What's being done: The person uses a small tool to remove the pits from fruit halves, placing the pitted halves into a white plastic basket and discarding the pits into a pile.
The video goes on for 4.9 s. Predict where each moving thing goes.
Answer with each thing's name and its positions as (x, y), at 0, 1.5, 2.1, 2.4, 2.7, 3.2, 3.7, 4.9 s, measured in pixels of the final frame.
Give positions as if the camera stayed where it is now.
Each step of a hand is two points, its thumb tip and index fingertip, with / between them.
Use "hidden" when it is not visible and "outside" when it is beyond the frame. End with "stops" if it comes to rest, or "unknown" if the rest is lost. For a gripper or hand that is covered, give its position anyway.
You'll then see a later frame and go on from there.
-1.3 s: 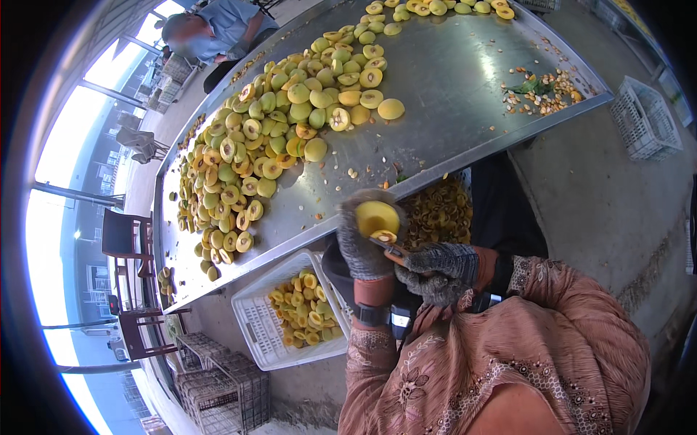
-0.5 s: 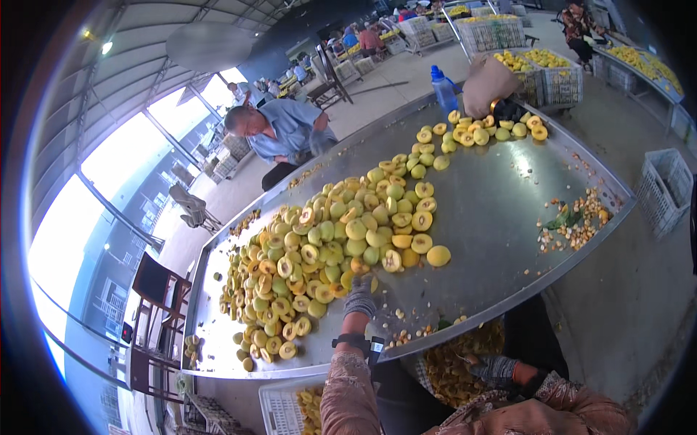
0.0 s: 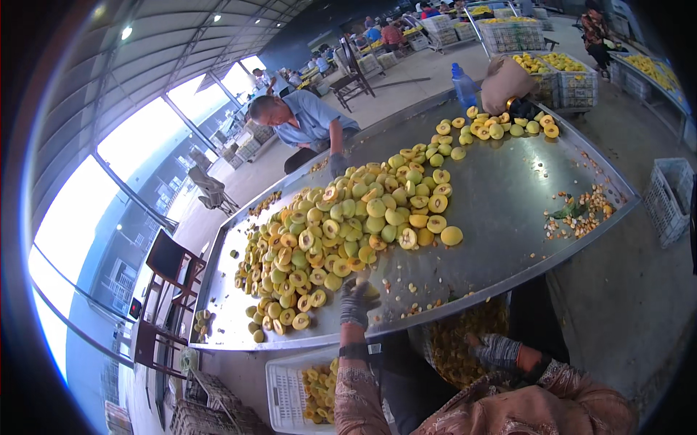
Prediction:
wooden-handled pitting tool: (472, 340) (422, 356) (437, 368) (437, 363) (437, 364) (466, 350) (466, 346) (457, 350)
yellow-green peach half: (367, 290) (408, 340) (428, 355) (431, 351) (432, 347) (359, 370) hidden hidden
left hand: (356, 289)/(353, 284) (404, 339)/(401, 326) (428, 337)/(439, 335) (432, 333)/(443, 333) (427, 334)/(442, 332) (366, 361)/(356, 354) (324, 301)/(308, 289) (339, 311)/(358, 297)
right hand: (465, 347)/(471, 351) (433, 371)/(425, 381) (445, 374)/(440, 385) (450, 376)/(439, 385) (450, 372)/(442, 384) (469, 361)/(464, 349) (467, 357)/(459, 348) (459, 365)/(453, 358)

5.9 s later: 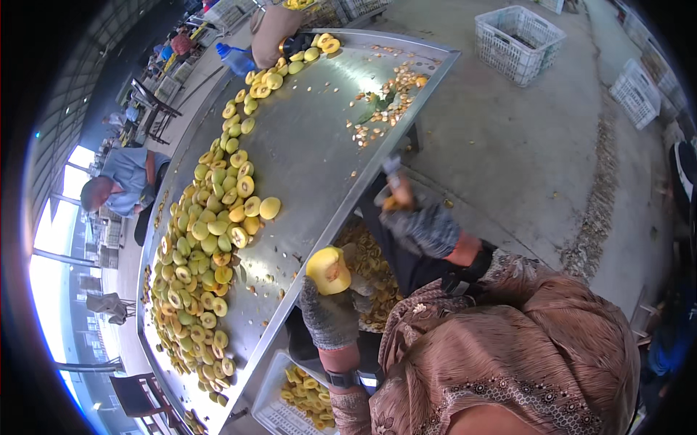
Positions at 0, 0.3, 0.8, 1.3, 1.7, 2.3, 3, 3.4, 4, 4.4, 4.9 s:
wooden-handled pitting tool: (399, 185) (456, 141) (397, 215) (328, 305) (332, 312) (323, 322) (313, 339) (322, 329) (368, 303) (367, 307) (357, 296)
yellow peach half: (328, 270) (327, 285) (313, 293) (305, 305) (303, 313) (295, 320) (287, 327) (291, 322) (278, 353) hidden hidden
left hand: (305, 281)/(331, 256) (302, 282)/(329, 265) (299, 295)/(302, 278) (301, 304)/(299, 293) (296, 314)/(291, 301) (283, 318)/(296, 303) (263, 334)/(286, 309) (268, 334)/(282, 313) (273, 355)/(262, 350) (247, 372)/(228, 375) (227, 282)/(211, 282)
right hand: (384, 213)/(377, 198) (441, 152)/(447, 141) (405, 232)/(407, 239) (337, 323)/(338, 320) (363, 340)/(341, 335) (343, 310)/(329, 324) (327, 338)/(334, 358) (346, 343)/(328, 343) (378, 313)/(372, 311) (369, 310)/(377, 305) (364, 298)/(375, 305)

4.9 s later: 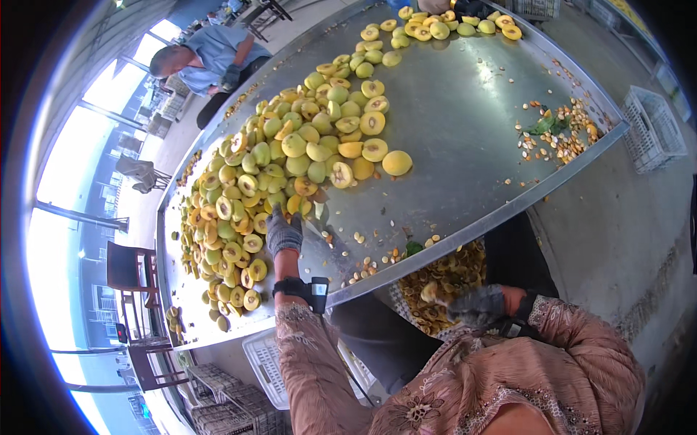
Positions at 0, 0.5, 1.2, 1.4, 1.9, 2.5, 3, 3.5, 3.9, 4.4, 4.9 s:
wooden-handled pitting tool: (444, 300) (437, 292) (436, 319) (442, 312) (442, 280) (464, 264) (439, 276) (414, 307) (417, 321) (416, 342) (441, 288)
golden peach half: (298, 206) (317, 205) (411, 313) (401, 318) (419, 330) hidden hidden hidden hidden hidden hidden
orange peach half: hidden hidden (304, 220) (304, 220) (304, 220) (304, 220) (340, 232) (387, 305) (396, 305) (406, 321) hidden
left hand: (296, 214)/(275, 204) (313, 214)/(298, 203) (400, 310)/(395, 285) (396, 312)/(389, 288) (408, 326)/(399, 304) (283, 242)/(265, 236) (338, 230)/(333, 222) (360, 300)/(370, 283) (364, 304)/(385, 287) (364, 310)/(396, 292) (279, 334)/(267, 331)
right hand: (452, 307)/(455, 316) (451, 305)/(439, 306) (453, 314)/(439, 331) (458, 311)/(447, 326) (440, 311)/(439, 300) (462, 285)/(464, 290) (442, 300)/(436, 293) (422, 335)/(405, 316) (421, 341)/(404, 322) (442, 355)/(431, 365) (450, 307)/(439, 290)

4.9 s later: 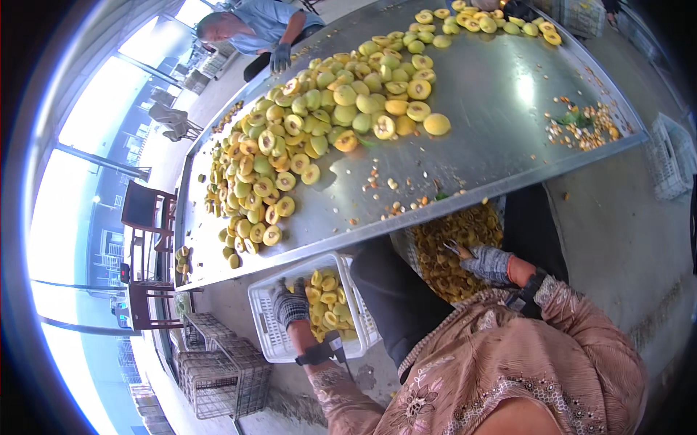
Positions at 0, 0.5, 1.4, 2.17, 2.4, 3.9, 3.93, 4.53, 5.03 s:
wooden-handled pitting tool: (461, 251) (470, 251) (424, 260) (441, 277) (468, 255) (425, 266) (424, 266) (430, 280) (434, 277)
yellow-green peach half: (310, 174) (314, 175) (406, 242) (400, 240) (334, 279) hidden hidden hidden hidden
yellow-green peach half: hidden hidden hidden hidden hidden (402, 252) (405, 253) (413, 263) (417, 257)
left hand: (295, 272)/(283, 269) (323, 175)/(310, 170) (399, 241)/(394, 230) (370, 237)/(392, 221) (333, 269)/(327, 263) (391, 251)/(384, 236) (392, 252)/(385, 237) (395, 261)/(396, 249) (410, 250)/(406, 235)
right hand: (467, 270)/(458, 254) (473, 264)/(476, 261) (426, 281)/(419, 256) (454, 291)/(440, 281) (474, 269)/(469, 256) (424, 286)/(420, 272) (424, 286)/(418, 269) (434, 301)/(413, 289) (464, 267)/(440, 267)

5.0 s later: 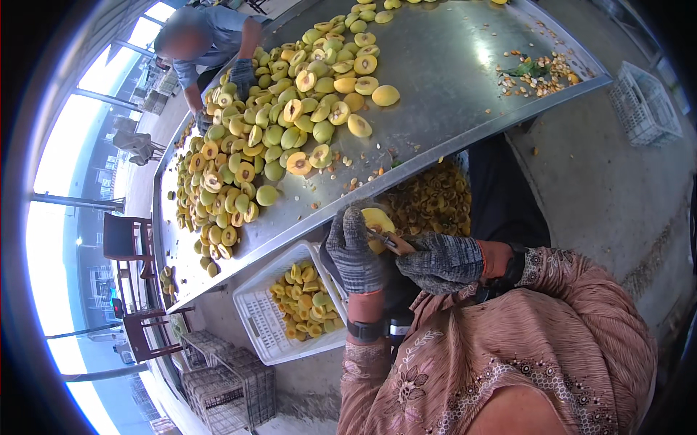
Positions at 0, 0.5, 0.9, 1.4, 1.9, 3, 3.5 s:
wooden-handled pitting tool: (397, 244) (402, 237) (402, 236) (436, 243) (423, 215) (384, 222) (382, 214)
yellow-green peach half: (376, 226) (379, 214) (391, 214) (314, 247) hidden hidden hidden
orange peach half: (298, 163) (298, 163) (298, 163) (298, 163) (298, 163) (342, 211) (369, 220)
small green leaf: hidden hidden hidden hidden hidden (347, 171) (368, 187)
left hand: (368, 220)/(361, 206) (363, 207)/(362, 199) (378, 200)/(375, 192) (304, 242)/(298, 233) (297, 195)/(279, 185) (319, 203)/(329, 186) (361, 222)/(364, 209)
right hand: (428, 230)/(400, 232) (421, 262)/(392, 250) (419, 253)/(422, 269) (442, 262)/(432, 251) (435, 230)/(427, 232) (392, 245)/(384, 236) (385, 234)/(369, 206)

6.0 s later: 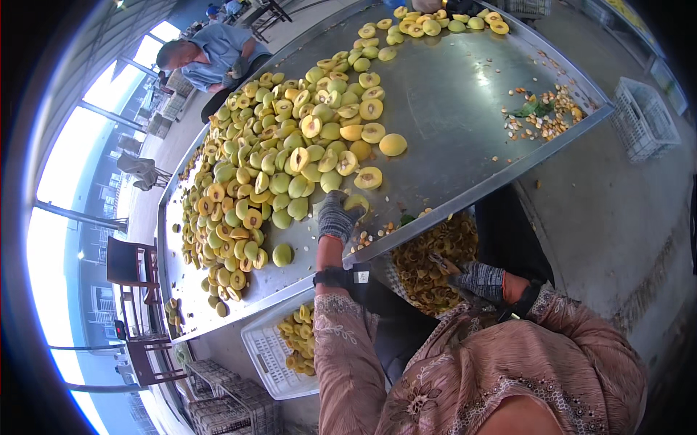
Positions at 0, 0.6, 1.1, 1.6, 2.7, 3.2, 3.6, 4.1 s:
wooden-handled pitting tool: (446, 265) (410, 276) (405, 289) (408, 286) (414, 291) (413, 285) (418, 291) (430, 287)
yellow-green peach half: (356, 204) (367, 256) (380, 269) (386, 276) (398, 277) (402, 269) (412, 275) (367, 281)
left hand: (363, 209)/(346, 193) (346, 253)/(360, 238) (358, 270)/(369, 253) (384, 274)/(376, 264) (376, 265)/(397, 259) (406, 265)/(400, 253) (403, 255)/(418, 259) (337, 274)/(357, 262)
right hand: (455, 290)/(459, 289) (425, 281)/(416, 305) (417, 292)/(408, 295) (435, 297)/(417, 309) (430, 299)/(426, 318) (424, 302)/(421, 292) (431, 300)/(420, 307) (450, 289)/(446, 298)

